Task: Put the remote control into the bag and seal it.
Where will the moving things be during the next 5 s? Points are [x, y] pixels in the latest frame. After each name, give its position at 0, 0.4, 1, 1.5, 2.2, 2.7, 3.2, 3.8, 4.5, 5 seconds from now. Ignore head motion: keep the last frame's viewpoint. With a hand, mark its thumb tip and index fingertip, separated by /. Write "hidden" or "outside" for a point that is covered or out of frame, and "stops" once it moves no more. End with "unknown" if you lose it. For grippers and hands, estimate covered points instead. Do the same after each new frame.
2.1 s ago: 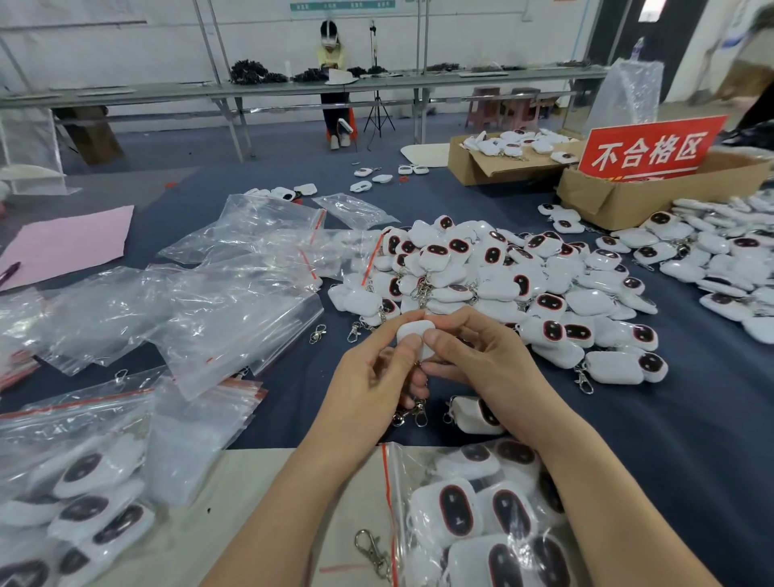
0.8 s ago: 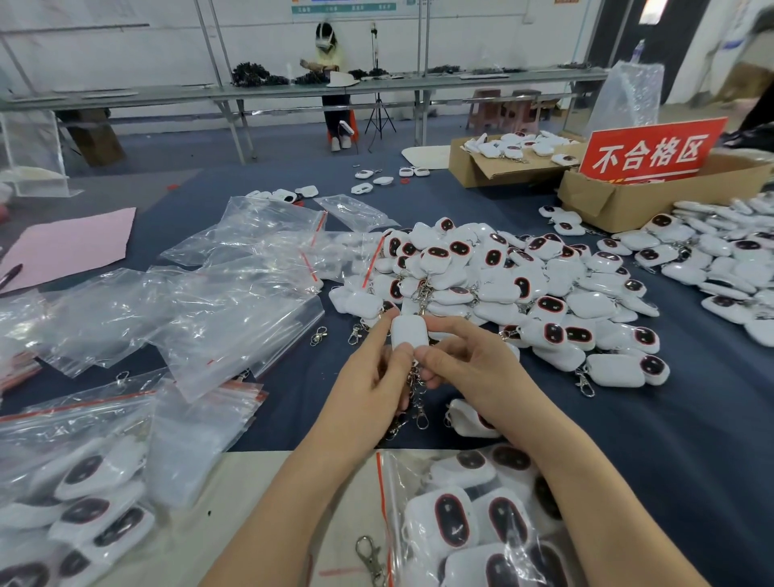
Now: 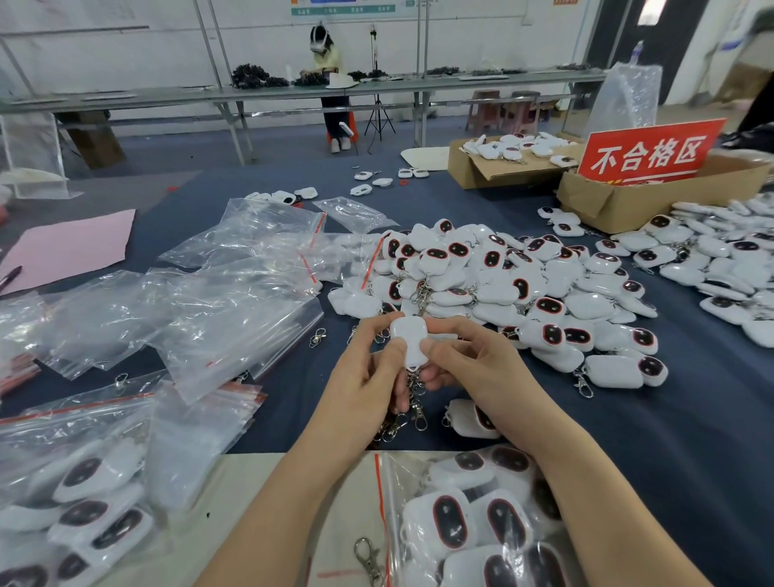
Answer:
white keychain remote control: [410, 341] [411, 344] [402, 342] [406, 345] [411, 351] [401, 337] [406, 341] [409, 362] [364, 371] [368, 540]
left hand: [402, 338]/[413, 322] [397, 332]/[412, 326] [416, 343]/[416, 316] [407, 337]/[416, 319] [405, 338]/[428, 329] [396, 328]/[402, 303] [404, 342]/[403, 313] [399, 336]/[405, 331] [344, 378]/[369, 398] [345, 535]/[365, 585]
right hand: [424, 343]/[418, 329] [424, 338]/[421, 333] [425, 357]/[403, 320] [413, 342]/[408, 326] [421, 342]/[418, 340] [409, 345]/[404, 317] [412, 344]/[408, 316] [410, 342]/[412, 344] [394, 369]/[380, 363] [407, 451]/[383, 453]

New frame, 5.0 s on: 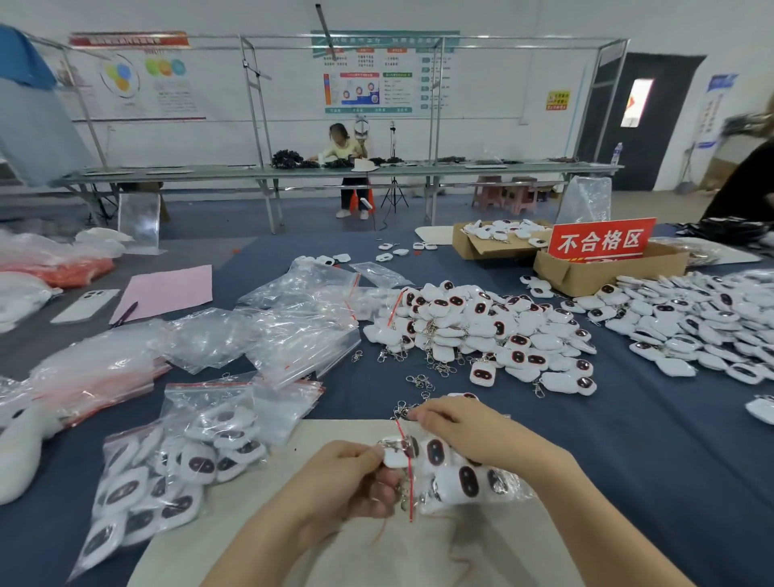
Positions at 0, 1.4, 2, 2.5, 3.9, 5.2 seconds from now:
zip bag filled with remotes: [460, 470] [448, 397] [418, 389] [415, 394] [409, 382] [408, 382]
left hand: [383, 451]/[395, 474] [393, 382]/[396, 378] [377, 342]/[387, 337] [366, 342]/[367, 336] [372, 324]/[378, 331] [385, 317]/[393, 318]
right hand: [419, 411]/[404, 417] [464, 323]/[450, 335] [474, 328]/[454, 344] [461, 330]/[447, 343] [408, 324]/[399, 346] [406, 321]/[398, 339]

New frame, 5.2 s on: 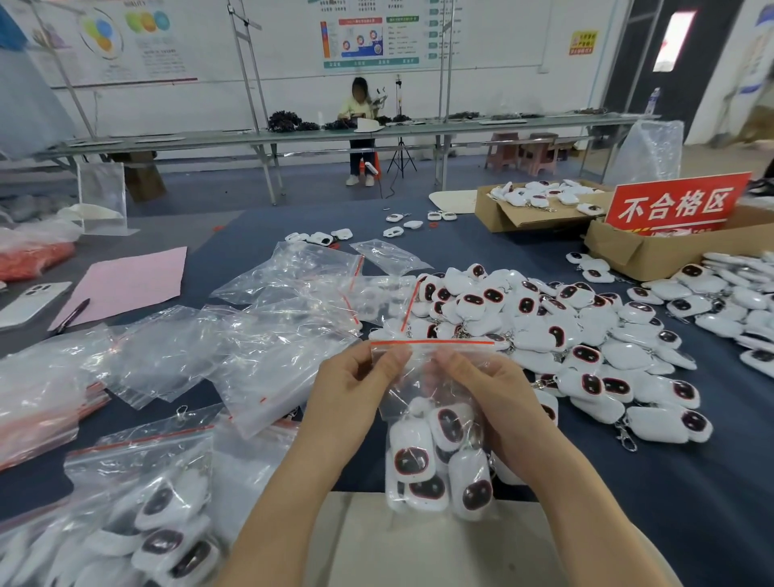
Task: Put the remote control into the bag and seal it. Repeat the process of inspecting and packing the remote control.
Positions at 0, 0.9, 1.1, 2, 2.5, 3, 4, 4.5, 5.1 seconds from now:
zip bag filled with remotes: [437, 433] [435, 434] [435, 435] [426, 441] [423, 438] [419, 443] [415, 452] stops
left hand: [402, 344]/[413, 340] [403, 346]/[412, 346] [403, 348]/[411, 347] [407, 361]/[409, 356] [395, 359]/[398, 363] [406, 357]/[406, 365] [409, 353]/[411, 357] [411, 352]/[414, 355] [411, 354]/[405, 365]
right hand: [434, 347]/[420, 370] [431, 353]/[416, 370] [431, 344]/[411, 365] [418, 359]/[406, 375] [427, 354]/[415, 363] [416, 363]/[406, 364] [403, 370]/[391, 370] [401, 377]/[395, 380] [409, 375]/[398, 370]

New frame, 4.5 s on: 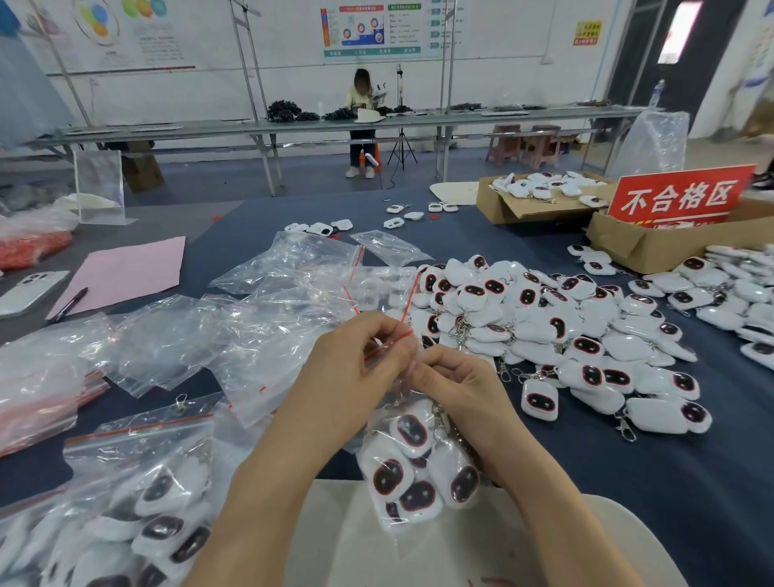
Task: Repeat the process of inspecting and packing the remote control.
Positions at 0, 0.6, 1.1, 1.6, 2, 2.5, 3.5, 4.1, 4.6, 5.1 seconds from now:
zip bag filled with remotes: [417, 442] [418, 442] [420, 441] [431, 426] [459, 354] [460, 349] [407, 361] [389, 374] [396, 366] [377, 366]
left hand: [413, 341]/[415, 344] [413, 343]/[407, 353] [415, 349]/[413, 357] [422, 333]/[419, 335] [428, 319]/[423, 329] [415, 317]/[408, 332] [360, 290]/[373, 311] [369, 294]/[376, 315] [355, 291]/[365, 316] [334, 289]/[343, 307]
right hand: [403, 366]/[396, 369] [410, 363]/[399, 359] [416, 350]/[406, 358] [429, 320]/[423, 341] [476, 264]/[478, 282] [495, 259]/[494, 281] [468, 259]/[452, 259] [376, 296]/[378, 304] [392, 314]/[405, 318] [395, 319]/[425, 329]

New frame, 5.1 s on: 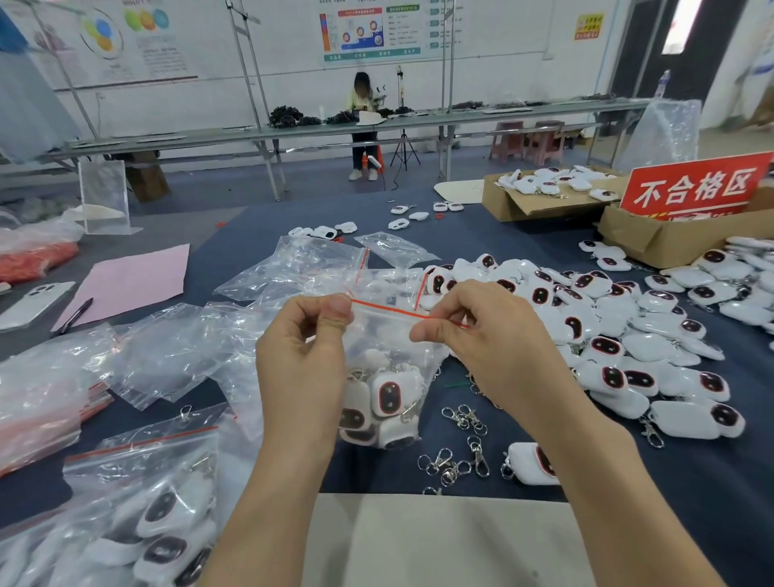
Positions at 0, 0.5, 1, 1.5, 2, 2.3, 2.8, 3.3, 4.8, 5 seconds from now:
zip bag filled with remotes: [386, 375] [377, 375] [392, 388] [134, 423] [134, 516] stops
empty clear zip bag: hidden hidden hidden hidden [269, 366] [285, 355] [417, 323] [578, 420] [593, 528] [600, 537]
left hand: [338, 295]/[348, 313] [324, 291]/[331, 310] [414, 412]/[404, 386] [103, 389]/[106, 437] [132, 399]/[106, 388] [302, 417]/[318, 367] [359, 309]/[382, 306] [488, 368]/[496, 400] [495, 527]/[501, 569] [498, 535]/[500, 564]
right hand: [403, 324]/[435, 334] [414, 316]/[429, 326] [427, 295]/[412, 313] [195, 268]/[223, 219] [335, 417]/[341, 393] [383, 406]/[376, 387] [426, 303]/[424, 295] [523, 305]/[507, 327] [509, 500]/[515, 530] [503, 529]/[506, 550]

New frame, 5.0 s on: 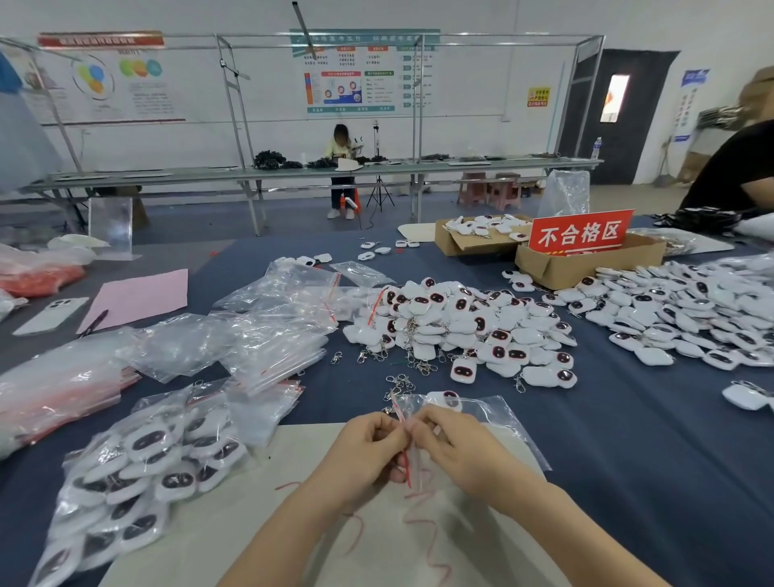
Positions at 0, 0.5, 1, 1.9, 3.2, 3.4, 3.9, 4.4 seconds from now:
empty clear zip bag: [474, 439] [465, 445] [500, 444] [486, 495] stops
white keychain remote control: [444, 402] [444, 402] [443, 402] [442, 403] [414, 372] [415, 372] [412, 370] [411, 367]
left hand: [409, 433]/[407, 444] [408, 412]/[405, 438] [412, 435]/[425, 447] [448, 398]/[440, 387] [407, 359]/[419, 358] [408, 361]/[420, 359] [412, 371]/[419, 357] [417, 366]/[423, 349]
right hand: [409, 421]/[412, 437] [415, 425]/[416, 435] [422, 435]/[416, 423] [465, 390]/[451, 393] [420, 362]/[410, 354] [422, 361]/[414, 352] [418, 360]/[410, 352] [415, 363]/[410, 348]

